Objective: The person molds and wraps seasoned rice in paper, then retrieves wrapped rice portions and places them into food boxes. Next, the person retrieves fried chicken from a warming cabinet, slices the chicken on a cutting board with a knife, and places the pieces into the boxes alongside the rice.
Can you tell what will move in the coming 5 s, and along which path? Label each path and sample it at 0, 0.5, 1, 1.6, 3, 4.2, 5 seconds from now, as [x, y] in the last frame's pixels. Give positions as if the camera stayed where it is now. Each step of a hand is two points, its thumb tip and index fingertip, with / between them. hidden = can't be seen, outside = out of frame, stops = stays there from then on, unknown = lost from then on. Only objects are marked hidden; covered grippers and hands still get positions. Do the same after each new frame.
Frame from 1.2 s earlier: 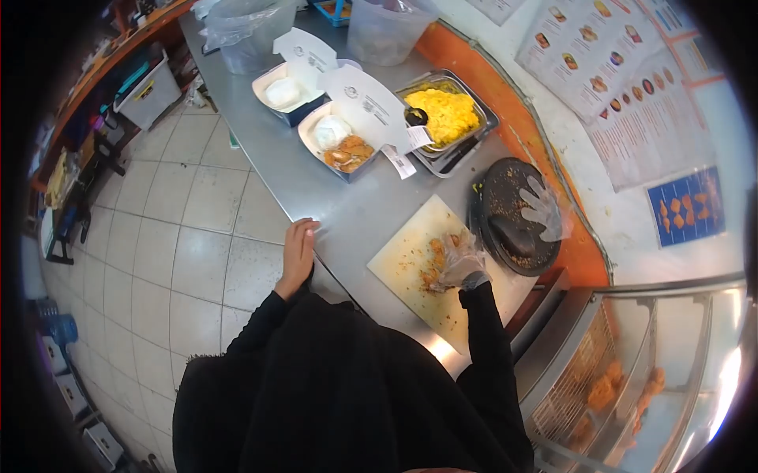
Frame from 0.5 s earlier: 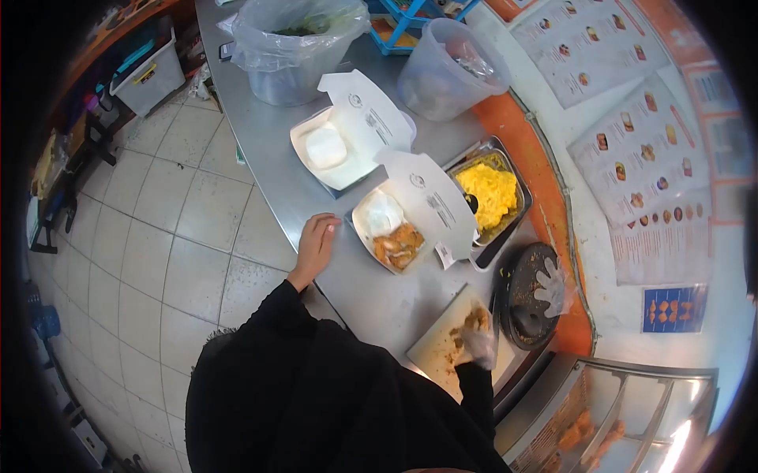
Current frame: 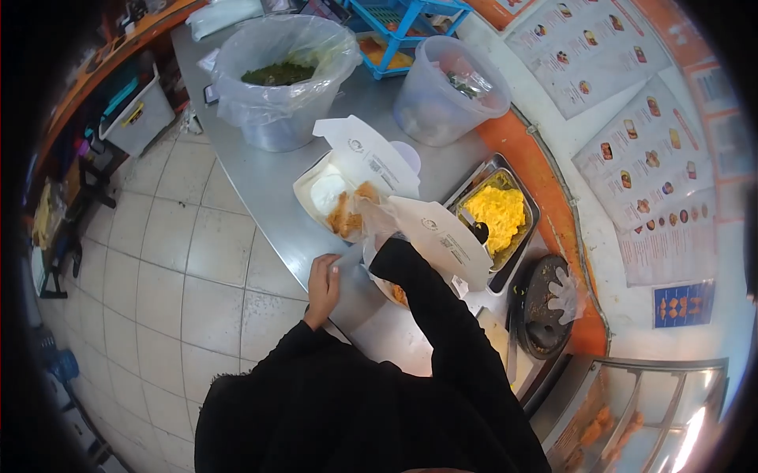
white paper order receipt: [482, 260] [482, 260] [482, 260] [479, 262] [359, 309] [363, 289] [363, 289]
white paper order receipt: [459, 286] [459, 286] [459, 286] [459, 286] [459, 286] [414, 338] [319, 305]
left hand: [334, 268]/[336, 258] [391, 311]/[391, 289] [450, 379]/[451, 374] [411, 354]/[409, 350] [354, 294]/[356, 274] [416, 338]/[418, 325] [325, 284]/[340, 285]
right hand: [358, 201]/[364, 195] [480, 293]/[480, 255] [509, 325]/[515, 304] [476, 276]/[471, 274] [412, 301]/[418, 292] [409, 368]/[413, 355] [324, 399]/[339, 392]

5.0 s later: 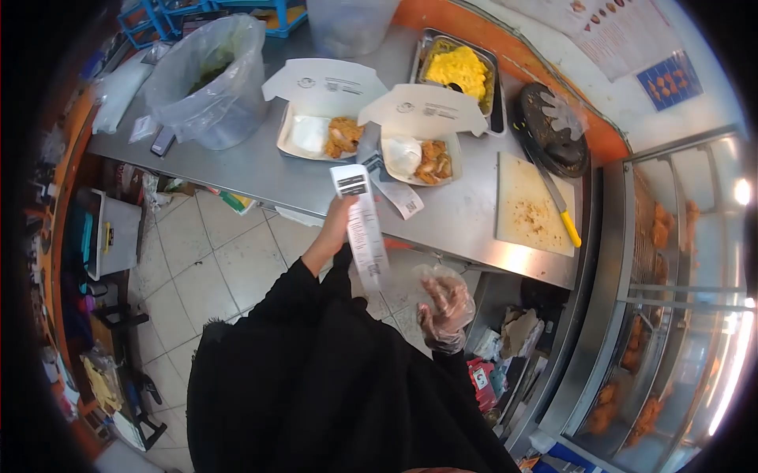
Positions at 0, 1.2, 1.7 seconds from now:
white paper order receipt: [361, 225] [282, 174] [281, 177]
left hand: [354, 197]/[366, 193] [269, 154]/[267, 130] [268, 158]/[269, 135]
right hand: [417, 298]/[424, 278] [404, 194]/[407, 189] [392, 207]/[408, 209]

